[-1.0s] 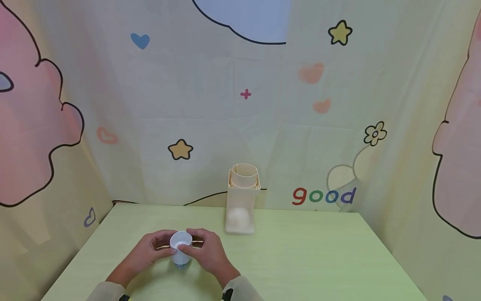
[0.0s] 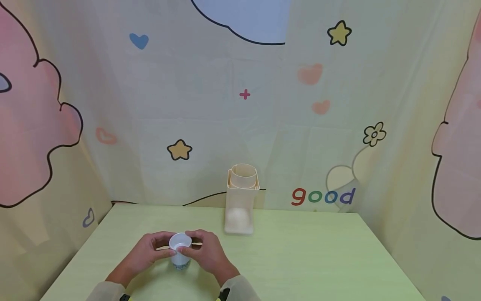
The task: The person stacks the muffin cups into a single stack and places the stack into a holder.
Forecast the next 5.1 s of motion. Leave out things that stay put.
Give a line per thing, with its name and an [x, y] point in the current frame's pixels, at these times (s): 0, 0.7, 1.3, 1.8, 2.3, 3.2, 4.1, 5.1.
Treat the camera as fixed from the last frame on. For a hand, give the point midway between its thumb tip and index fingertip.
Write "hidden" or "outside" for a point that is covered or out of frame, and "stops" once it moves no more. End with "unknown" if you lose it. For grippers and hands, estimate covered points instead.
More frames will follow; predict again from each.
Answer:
stack of white muffin cups: [180, 250] [180, 250] [187, 248] [200, 235] [212, 217] [234, 186] [246, 159] [246, 164]
left hand: [185, 237] [183, 239] [190, 236] [201, 224] [213, 206] [233, 175] [245, 151] [245, 158]
right hand: [187, 235] [189, 239] [197, 237] [208, 224] [221, 206] [242, 175] [253, 151] [251, 158]

